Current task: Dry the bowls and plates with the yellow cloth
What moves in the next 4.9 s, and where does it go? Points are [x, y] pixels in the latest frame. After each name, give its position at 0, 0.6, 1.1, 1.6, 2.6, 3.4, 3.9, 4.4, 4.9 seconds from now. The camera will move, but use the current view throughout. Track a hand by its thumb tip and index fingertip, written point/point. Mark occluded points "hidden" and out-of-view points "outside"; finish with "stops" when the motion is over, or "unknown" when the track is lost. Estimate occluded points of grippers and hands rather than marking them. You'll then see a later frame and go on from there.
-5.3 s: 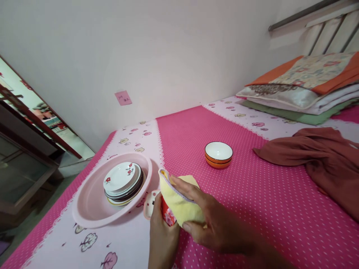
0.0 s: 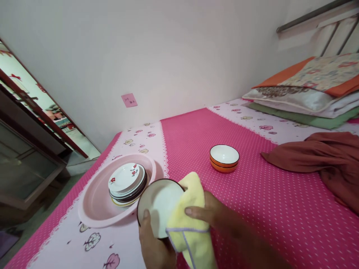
red floral bowl: [160, 208] [173, 201] [178, 195] [181, 200] [159, 197] [171, 202] [171, 199] [162, 199] [173, 204]
yellow cloth: [190, 219] [212, 180] [201, 187] [202, 196] [171, 214] [198, 191] [202, 190] [190, 208] [216, 180]
left hand: [149, 208]/[152, 196] [169, 204]/[173, 199] [165, 199]/[167, 186] [167, 200]/[172, 188] [145, 209]/[160, 202] [147, 205]/[159, 185] [155, 203]/[167, 191] [143, 210]/[156, 191] [162, 211]/[157, 189]
right hand: [186, 208]/[178, 202] [212, 178]/[204, 169] [194, 183]/[187, 182] [196, 178]/[188, 178] [159, 247]/[160, 253] [197, 183]/[193, 183] [193, 188]/[189, 184] [178, 221]/[177, 198] [215, 174]/[207, 168]

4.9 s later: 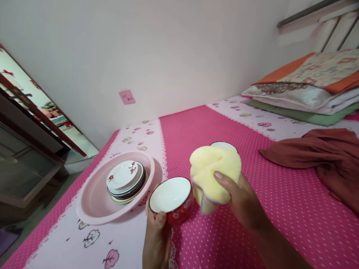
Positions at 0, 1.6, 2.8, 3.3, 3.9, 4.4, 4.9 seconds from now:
red floral bowl: [171, 200] [177, 209] [177, 203] [182, 215] [187, 224] [165, 202] [161, 208]
yellow cloth: [214, 176] [187, 190] hidden [189, 194] [204, 197] [202, 208] [209, 193]
left hand: [160, 208]/[155, 186] [163, 201]/[170, 188] [191, 216]/[161, 185] [200, 226]/[174, 187] [186, 255]/[179, 191] [137, 209]/[155, 188] [139, 215]/[154, 192]
right hand: [213, 170]/[205, 165] [185, 215]/[174, 193] unknown

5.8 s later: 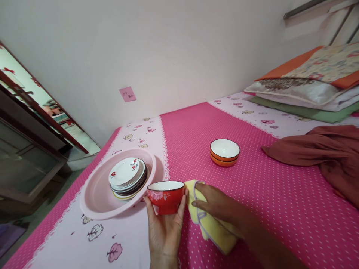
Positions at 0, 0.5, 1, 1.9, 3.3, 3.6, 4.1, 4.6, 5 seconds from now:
red floral bowl: [166, 197] [167, 197] [171, 194] [177, 191] [193, 168] [230, 138] [228, 144] [226, 145] [225, 145]
yellow cloth: [209, 217] [206, 209] [211, 207] stops
left hand: [149, 194]/[162, 187] [155, 193]/[155, 183] [158, 195]/[159, 181] [169, 192]/[162, 181] [168, 191]/[171, 183] [166, 193]/[171, 188] [162, 195]/[165, 189] [156, 196]/[160, 189] [157, 196]/[160, 189]
right hand: [194, 203]/[193, 198] [194, 193]/[191, 182] [182, 206]/[176, 198] [193, 192]/[187, 183] [209, 166]/[209, 175] [233, 150]/[234, 150] [229, 151]/[230, 154] [227, 154]/[227, 155] [229, 155]/[235, 142]

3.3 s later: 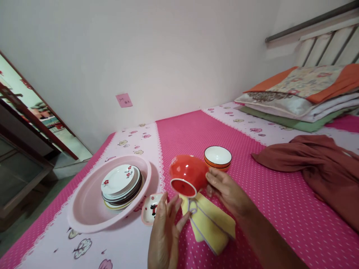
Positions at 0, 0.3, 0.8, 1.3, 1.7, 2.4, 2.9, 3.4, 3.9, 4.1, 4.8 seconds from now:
red floral bowl: [188, 176] [222, 146] [221, 151] [219, 153] stops
small square pink cat dish: [153, 209] [153, 209] [153, 209] [153, 209] [153, 209] [153, 209] [153, 209] [154, 211] [153, 211] [152, 210] [163, 200]
left hand: [163, 199]/[167, 191] [162, 201]/[167, 196] [157, 203]/[160, 197] [151, 204]/[156, 197] [152, 204]/[156, 197] [110, 219]/[109, 224] [99, 227]/[96, 231] [99, 226]/[98, 229] [106, 224]/[105, 225] [111, 220]/[111, 221] [145, 201]/[158, 195]
right hand: [203, 174]/[204, 182] [225, 158]/[227, 158] [222, 158]/[223, 161] [220, 161]/[220, 162] [222, 162]/[227, 150] [249, 154]/[247, 155] [174, 211]/[174, 221] [166, 219]/[163, 224] [167, 219]/[163, 226] [162, 207]/[162, 216] [177, 202]/[175, 211]

